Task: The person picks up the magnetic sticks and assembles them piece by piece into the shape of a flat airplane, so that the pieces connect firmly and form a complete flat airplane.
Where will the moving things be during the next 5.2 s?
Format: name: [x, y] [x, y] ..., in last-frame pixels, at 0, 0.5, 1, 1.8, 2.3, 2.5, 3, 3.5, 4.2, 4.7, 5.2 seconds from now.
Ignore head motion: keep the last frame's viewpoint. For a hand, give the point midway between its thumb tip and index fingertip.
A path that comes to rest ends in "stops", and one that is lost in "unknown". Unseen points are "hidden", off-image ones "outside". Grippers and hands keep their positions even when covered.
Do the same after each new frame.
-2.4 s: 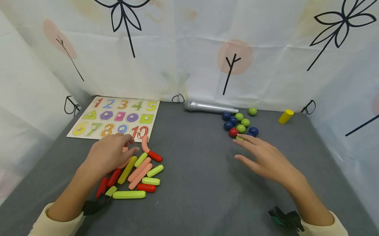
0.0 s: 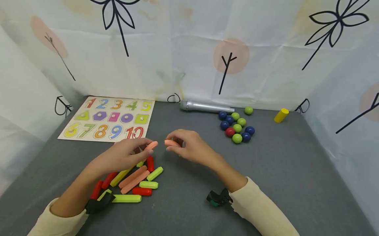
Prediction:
curved pink magnetic stick: [171, 143] [189, 140] [195, 144] [189, 149] stops
curved pink magnetic stick: [150, 147] [171, 145] [182, 155] [182, 167] [183, 166] [183, 166] [182, 165] hidden hidden [184, 167] [184, 167]
short lime green magnetic stick: [155, 174] [155, 174] [155, 174] [155, 174] [155, 174] [155, 174] [155, 174] [155, 174] [162, 182] [179, 178] [205, 153]
short red magnetic stick: [150, 164] [150, 164] [150, 164] [150, 164] [150, 164] [150, 164] [150, 164] [152, 162] [157, 163] [161, 163] [162, 163]
left hand: [154, 151] [176, 149] [186, 150] [181, 165] [183, 166] [183, 165] [149, 157] [152, 162] [158, 165] stops
right hand: [165, 147] [183, 145] [190, 146] [186, 149] [190, 174] [189, 176] [187, 172] [156, 177] [163, 187] [180, 182] [204, 156]

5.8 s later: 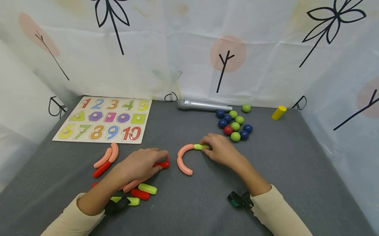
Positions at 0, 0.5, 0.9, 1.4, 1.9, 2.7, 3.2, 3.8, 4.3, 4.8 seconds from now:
short red magnetic stick: [162, 165] [174, 167] [186, 168] [201, 171] [198, 171] [197, 176] [202, 173] [198, 172] stops
left hand: [163, 167] [174, 169] [183, 172] [185, 174] [183, 174] [183, 173] [184, 172] [183, 173] [183, 173] [169, 166]
right hand: [201, 149] [185, 165] [187, 170] [203, 174] [201, 174] [198, 177] [199, 177] [192, 177] [188, 175] [188, 174]

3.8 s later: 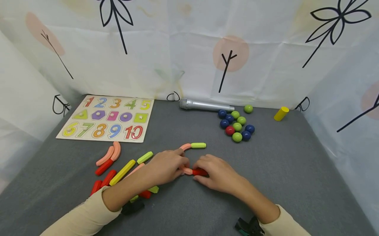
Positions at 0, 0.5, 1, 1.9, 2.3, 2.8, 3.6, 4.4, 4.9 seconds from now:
red magnetic ball: [230, 131] [230, 131] [230, 131] [230, 131] [230, 131] [228, 129] [213, 141] [209, 144] [210, 145]
green magnetic ball: [237, 137] [237, 137] [237, 137] [237, 137] [235, 136] [234, 134] [222, 144] [219, 148] [216, 167]
left hand: [185, 172] [185, 173] [171, 165] [144, 160] [147, 160] [173, 163] [191, 149] [193, 145] [195, 177]
right hand: [193, 176] [190, 174] [190, 174] [192, 173] [220, 142] [228, 131] [213, 141] [210, 145] [209, 170]

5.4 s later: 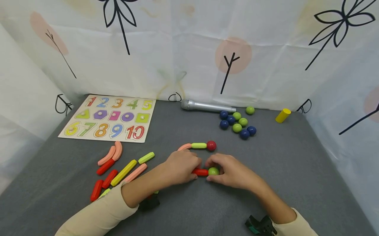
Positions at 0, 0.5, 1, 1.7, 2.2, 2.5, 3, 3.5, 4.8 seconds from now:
short lime green magnetic stick: [146, 157] [146, 157] [146, 157] [149, 156] [151, 155] [152, 156] [154, 154] [198, 171] [214, 190]
left hand: [195, 175] [195, 175] [183, 167] [148, 161] [150, 157] [150, 159] [153, 160] [197, 176] [189, 171]
right hand: [206, 175] [204, 176] [205, 173] [207, 170] [207, 170] [207, 170] [207, 170] [204, 175] [213, 187]

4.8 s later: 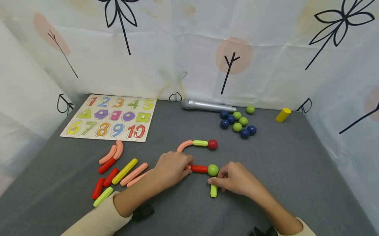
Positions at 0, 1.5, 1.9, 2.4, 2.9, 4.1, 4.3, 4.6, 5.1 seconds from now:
curved pink magnetic stick: [189, 167] [188, 163] [181, 158] stops
short lime green magnetic stick: [214, 189] [212, 181] stops
curved pink magnetic stick: [120, 149] [120, 149] [120, 149] [120, 149] [120, 149] [125, 146] [126, 145] [128, 139] [184, 166]
left hand: [189, 170] [189, 166] [160, 165] [152, 179] [139, 162] [121, 155] [122, 152] [123, 147] [177, 171]
right hand: [213, 186] [212, 179] [215, 175] [216, 175] [218, 175] [218, 175] [218, 175] [218, 175] [209, 165]

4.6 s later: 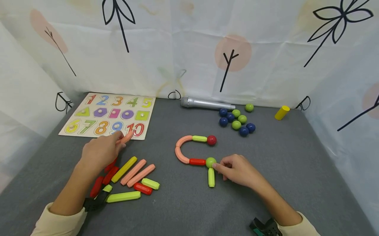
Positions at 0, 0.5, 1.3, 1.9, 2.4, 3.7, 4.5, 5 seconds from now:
curved pink magnetic stick: [127, 137] [184, 162] [204, 169] [212, 186] [213, 196] [223, 204] stops
left hand: [122, 145] [176, 168] [199, 171] [210, 187] [211, 185] [211, 188] [172, 173] [112, 149]
right hand: [218, 172] [208, 162] [207, 163] [214, 198] [217, 209] [224, 209] stops

